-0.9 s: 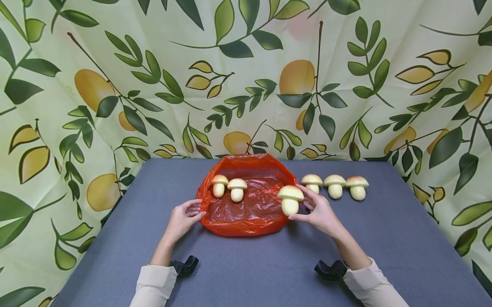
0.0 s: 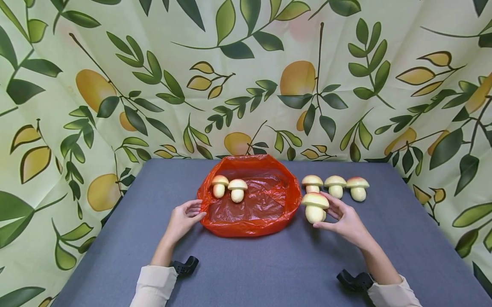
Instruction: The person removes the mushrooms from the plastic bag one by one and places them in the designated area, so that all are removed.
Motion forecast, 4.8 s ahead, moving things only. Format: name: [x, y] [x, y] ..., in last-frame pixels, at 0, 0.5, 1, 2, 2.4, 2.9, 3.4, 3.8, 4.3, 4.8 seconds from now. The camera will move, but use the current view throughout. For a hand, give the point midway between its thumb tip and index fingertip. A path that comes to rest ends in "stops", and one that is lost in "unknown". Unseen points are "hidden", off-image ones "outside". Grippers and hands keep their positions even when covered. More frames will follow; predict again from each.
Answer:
cream mushroom with reddish cap: [315, 206] [330, 207] [340, 208] [345, 209] [343, 209] [341, 209] stops
right hand: [321, 210] [337, 210] [348, 211] [355, 213] [352, 213] [349, 212] [346, 212] [347, 212] [354, 209] [353, 204]

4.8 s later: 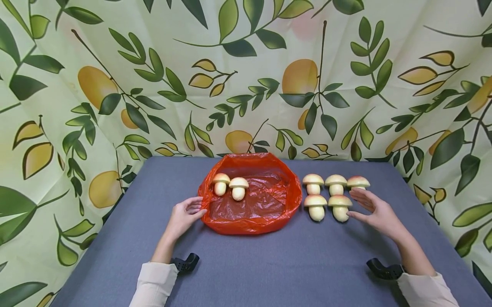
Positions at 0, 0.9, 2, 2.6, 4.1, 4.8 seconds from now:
right hand: [354, 203] [335, 202] [295, 205] [278, 202] [249, 194] [244, 187]

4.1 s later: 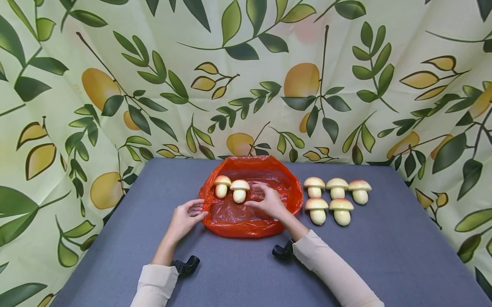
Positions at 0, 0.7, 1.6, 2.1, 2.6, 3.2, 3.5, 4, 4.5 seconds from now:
cream mushroom with reddish cap: [240, 190] [239, 190] [240, 190] [240, 190] [240, 189] [242, 190] [243, 190] [246, 194] [250, 196]
right hand: [250, 196] [245, 190] [242, 190] [242, 193] [243, 192] [244, 192] [246, 193] [249, 196] [253, 199]

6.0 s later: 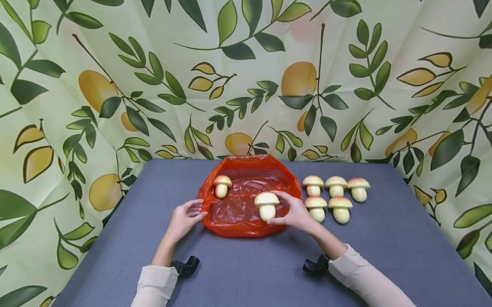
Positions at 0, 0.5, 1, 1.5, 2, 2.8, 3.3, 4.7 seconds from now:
cream mushroom with reddish cap: [267, 205] [280, 204] [291, 202] [300, 200] [311, 200] [324, 197] [333, 195] [363, 200]
right hand: [271, 209] [286, 207] [296, 205] [306, 203] [318, 204] [331, 201] [341, 199] [372, 203]

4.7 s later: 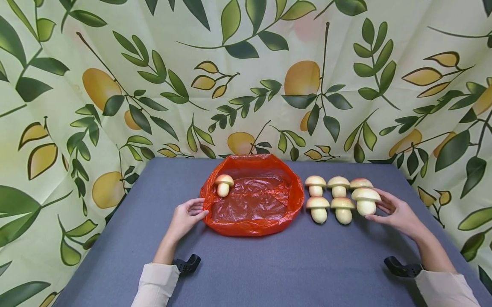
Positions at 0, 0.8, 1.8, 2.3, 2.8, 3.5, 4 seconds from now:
cream mushroom with reddish cap: [366, 200] [371, 210] stops
right hand: [375, 204] [379, 213] [375, 214] [376, 214] [378, 211] [380, 202] [361, 206]

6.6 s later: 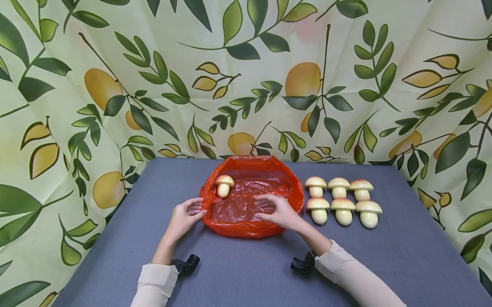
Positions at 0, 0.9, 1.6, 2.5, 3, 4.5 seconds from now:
right hand: [257, 209] [242, 204] [232, 197] [226, 190] [224, 192] [234, 190]

